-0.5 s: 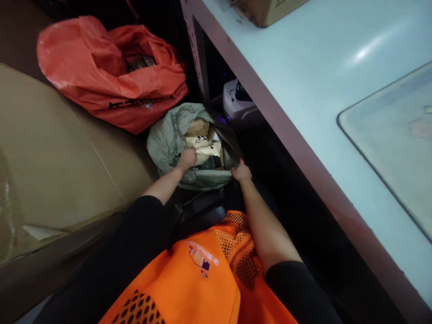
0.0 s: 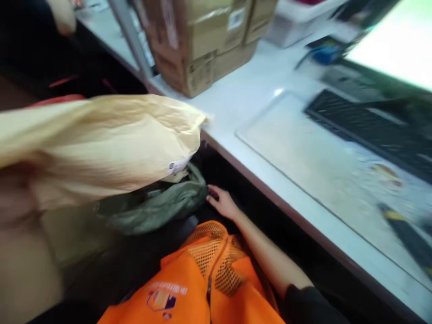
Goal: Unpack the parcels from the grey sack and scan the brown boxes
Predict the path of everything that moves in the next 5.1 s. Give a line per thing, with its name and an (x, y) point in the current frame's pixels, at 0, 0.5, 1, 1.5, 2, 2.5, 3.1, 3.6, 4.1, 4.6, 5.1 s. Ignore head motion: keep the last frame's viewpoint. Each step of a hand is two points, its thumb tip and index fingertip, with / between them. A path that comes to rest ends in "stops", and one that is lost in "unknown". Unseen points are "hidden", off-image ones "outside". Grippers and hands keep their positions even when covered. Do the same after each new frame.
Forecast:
yellow padded envelope: (212, 163) (280, 151) (308, 164) (310, 167) (295, 164) (283, 165) stops
grey woven sack: (154, 203) (166, 169) stops
right hand: (209, 198)/(208, 187) outside outside outside unknown

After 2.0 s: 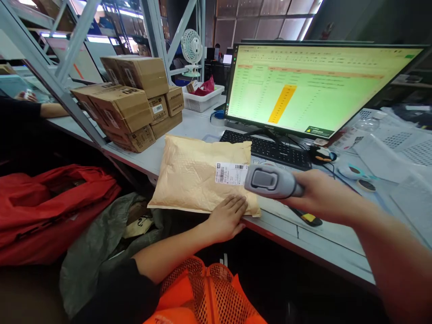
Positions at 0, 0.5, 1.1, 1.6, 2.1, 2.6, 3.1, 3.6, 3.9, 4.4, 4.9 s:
grey barcode scanner: (312, 186) (308, 180) (331, 186) stops
black and yellow utility knife: (307, 217) (307, 217) (307, 217) (307, 217) (307, 217) (307, 217) (307, 217) (307, 217) (307, 217) (307, 217) (291, 198)
left hand: (245, 226)/(248, 204) (247, 226)/(251, 204) (242, 224)/(250, 206) (245, 225)/(252, 206) (245, 225)/(251, 206) (244, 224)/(251, 206) (243, 225)/(251, 206) (239, 223)/(247, 209) (239, 222)/(248, 209) (240, 223)/(248, 210) (210, 203)/(224, 195)

